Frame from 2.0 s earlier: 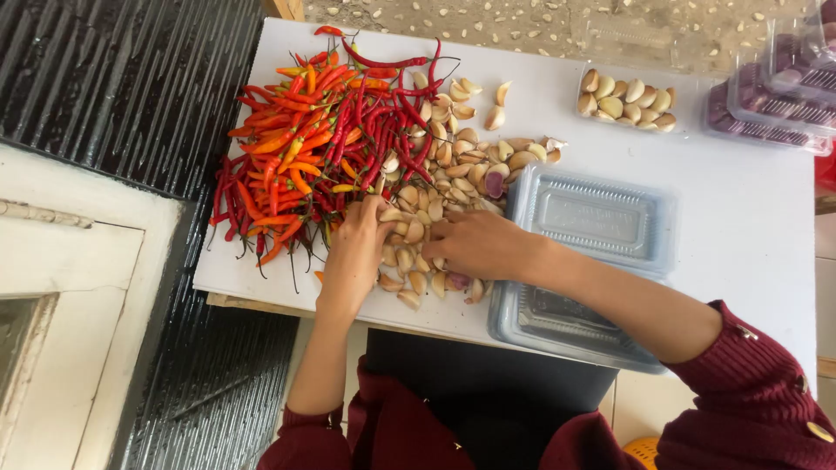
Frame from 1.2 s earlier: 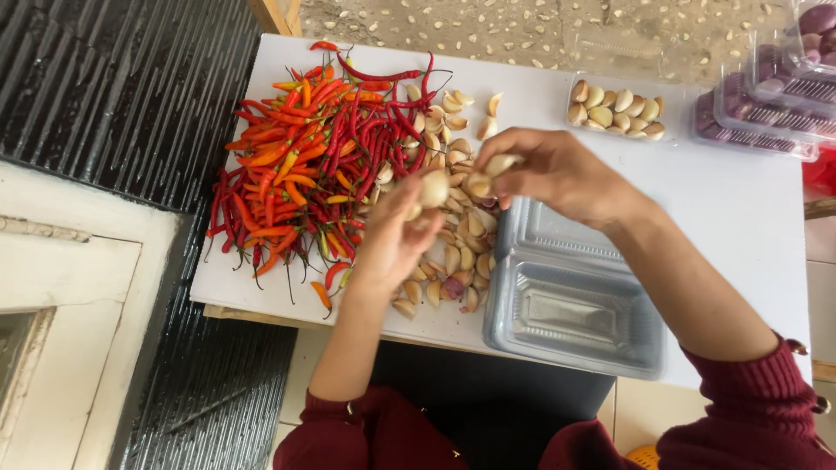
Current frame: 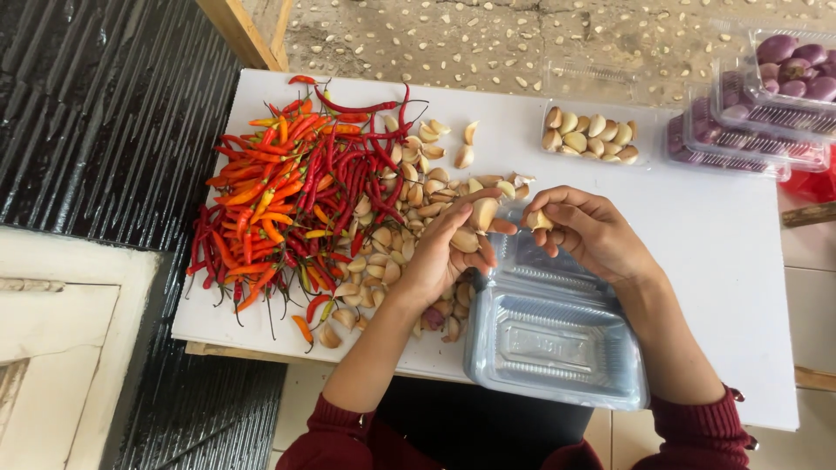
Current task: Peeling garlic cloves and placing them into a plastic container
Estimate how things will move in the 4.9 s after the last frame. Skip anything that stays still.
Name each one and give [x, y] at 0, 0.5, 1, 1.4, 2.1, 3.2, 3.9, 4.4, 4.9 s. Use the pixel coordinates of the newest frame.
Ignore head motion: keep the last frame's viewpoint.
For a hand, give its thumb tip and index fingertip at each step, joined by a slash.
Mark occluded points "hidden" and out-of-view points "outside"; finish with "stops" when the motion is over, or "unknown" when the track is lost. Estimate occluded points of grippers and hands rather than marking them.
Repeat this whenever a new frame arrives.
plump garlic clove: [483, 213] [503, 229] [492, 226] [497, 226] [514, 236] [506, 241] [510, 237] [516, 251] [511, 243]
small pale garlic clove: [464, 240] [471, 246] stops
tan pointed garlic clove: [554, 236] [563, 225] [561, 224] [562, 228] [557, 237] [561, 236] [557, 239] [561, 252] [559, 240]
left hand: [467, 206]/[496, 191] [506, 241]/[509, 214] [484, 219]/[508, 210] [493, 223]/[503, 213] [513, 241]/[517, 218] [519, 254]/[523, 229] [522, 256]/[513, 220] [532, 269]/[510, 237] [525, 262]/[503, 231]
right hand: [549, 209]/[532, 208] [530, 246]/[528, 225] [530, 237]/[518, 217] [525, 240]/[521, 222] [539, 237]/[530, 239] [532, 243]/[524, 237] [527, 248]/[528, 241] [535, 246]/[530, 251] [532, 243]/[531, 236]

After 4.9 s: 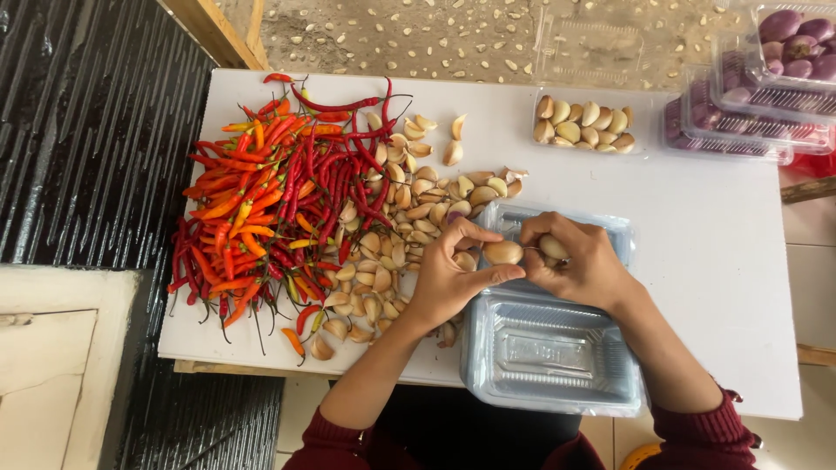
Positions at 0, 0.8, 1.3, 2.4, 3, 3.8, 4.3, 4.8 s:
tan pointed garlic clove: [553, 247] [554, 256] [554, 263] hidden [548, 260] [541, 263] stops
left hand: [518, 272]/[494, 239] [515, 260]/[502, 236] [519, 266]/[509, 236] [517, 258]/[520, 240] [514, 260]/[501, 226] stops
right hand: [525, 250]/[523, 244] [522, 249]/[534, 271] [525, 254]/[527, 261] [530, 248]/[518, 249] [529, 245]/[520, 245] [519, 251]/[512, 246] stops

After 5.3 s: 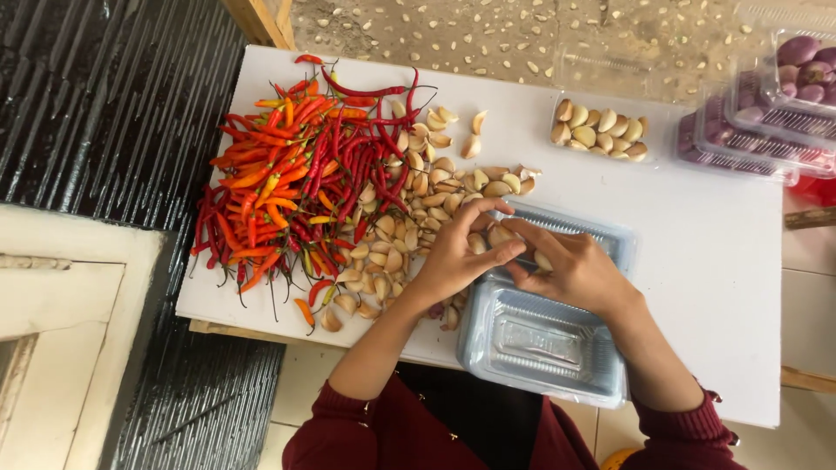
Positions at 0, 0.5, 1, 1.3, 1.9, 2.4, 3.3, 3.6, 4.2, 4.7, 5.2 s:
plump garlic clove: [503, 238] [521, 237] [527, 243] [533, 240] [539, 273] [534, 309] [524, 315] [524, 315] [524, 315] [526, 316] [521, 310]
small pale garlic clove: [477, 243] [476, 244] [475, 246] [475, 243] hidden hidden [504, 275] [494, 285] [501, 300] [505, 310] [498, 306]
tan pointed garlic clove: [543, 260] [553, 252] [553, 252] [553, 250] [567, 267] [562, 297] [554, 290] [552, 288] [566, 280] [568, 310] [547, 308]
left hand: [525, 248]/[515, 208] [505, 228]/[517, 211] [510, 232]/[517, 219] [510, 231]/[516, 218] [503, 238]/[522, 224] [476, 253]/[517, 237] [508, 288]/[523, 263] [510, 309]/[517, 281] [507, 312]/[507, 289] [508, 314]/[507, 300] [491, 314]/[504, 299]
right hand: [515, 259]/[508, 227] [524, 250]/[525, 227] [520, 254]/[523, 228] [524, 251]/[524, 227] [543, 271]/[521, 252] [534, 311]/[513, 298] [515, 304]/[496, 301] [516, 304]/[507, 290] [536, 292]/[522, 282] [547, 328]/[530, 309] [521, 315]/[511, 295]

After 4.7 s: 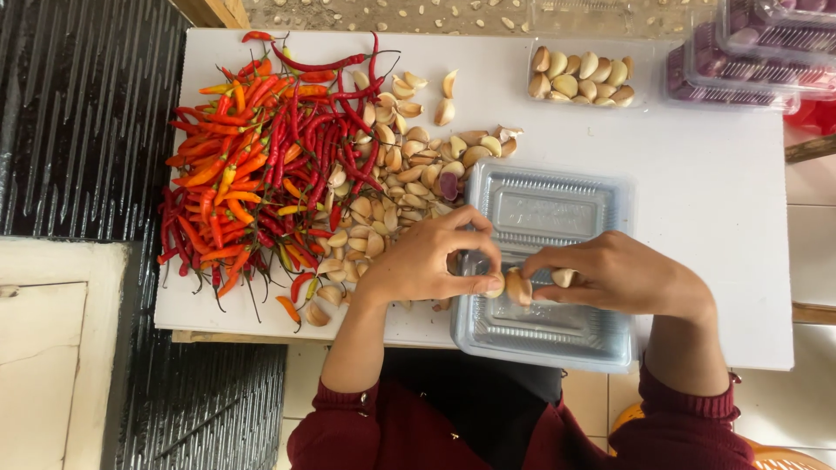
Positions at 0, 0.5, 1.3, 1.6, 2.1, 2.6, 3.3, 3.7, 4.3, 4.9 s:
slim garlic clove: hidden hidden [530, 269] [510, 274] [494, 300] [483, 317] [481, 315] [480, 319] stops
tan pointed garlic clove: [563, 277] [539, 277] [556, 272] [551, 272] [527, 271] hidden hidden hidden [502, 309] [511, 318]
left hand: [497, 289]/[496, 274] [480, 291]/[493, 274] [511, 300]/[515, 243] [516, 290]/[520, 249] [496, 315]/[508, 295] [493, 321]/[506, 313] [483, 301]/[494, 301] [488, 313]/[491, 306] [492, 304]/[491, 312] [494, 315]/[496, 312]
right hand: [542, 298]/[523, 280] [512, 288]/[498, 268] [533, 284]/[515, 248] [525, 287]/[511, 265] [546, 297]/[512, 304] [537, 326]/[510, 312] [523, 325]/[505, 311] [522, 342]/[496, 326] [505, 322]/[501, 306] [500, 304]/[501, 289]

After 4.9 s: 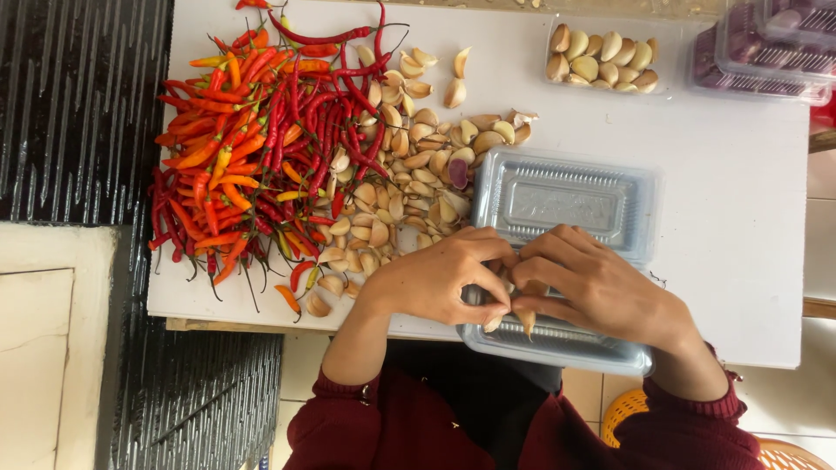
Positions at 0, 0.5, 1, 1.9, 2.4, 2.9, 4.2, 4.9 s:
left hand: [507, 314]/[509, 310] [503, 314]/[516, 285] [502, 304]/[507, 284] [510, 305]/[506, 284] [520, 279]/[497, 273] [511, 275]/[495, 273] [421, 155]/[404, 126] [414, 155]/[387, 110]
right hand: [514, 303]/[516, 287] [529, 317]/[530, 290] [525, 318]/[530, 292] [540, 297]/[520, 285] [546, 280]/[522, 260] [551, 279]/[515, 263] [417, 95]/[378, 59] [420, 127]/[404, 116]

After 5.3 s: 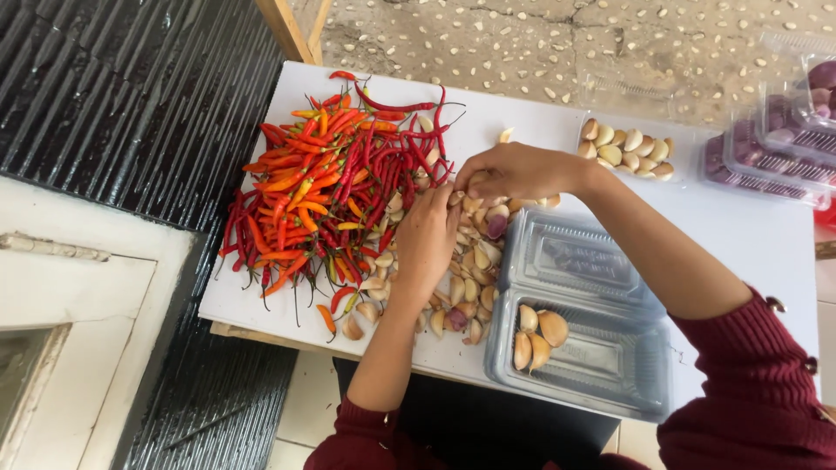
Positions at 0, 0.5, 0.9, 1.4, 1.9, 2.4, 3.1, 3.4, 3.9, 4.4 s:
long cream garlic clove: [478, 179] [523, 227] [521, 251] [538, 237] [535, 241] [532, 247] stops
beige garlic clove: hidden [482, 219] [492, 237] [485, 236] [486, 241] [486, 246] [480, 241] [479, 240] [478, 242] [480, 249]
left hand: [459, 209]/[451, 188] [499, 226]/[504, 208] [511, 245]/[515, 230] [511, 237]/[514, 230] [523, 239]/[524, 222] [516, 252]/[520, 241] [513, 249]/[515, 237] [516, 246]/[515, 234] [508, 252]/[508, 243] [516, 248]/[512, 238]
right hand: [470, 199]/[455, 195] [531, 237]/[495, 207] [538, 260]/[513, 234] [528, 244]/[513, 220] [525, 247]/[510, 216] [524, 256]/[513, 228] [527, 255]/[517, 223] [528, 253]/[514, 225] [526, 261]/[513, 233] [522, 262]/[518, 238]

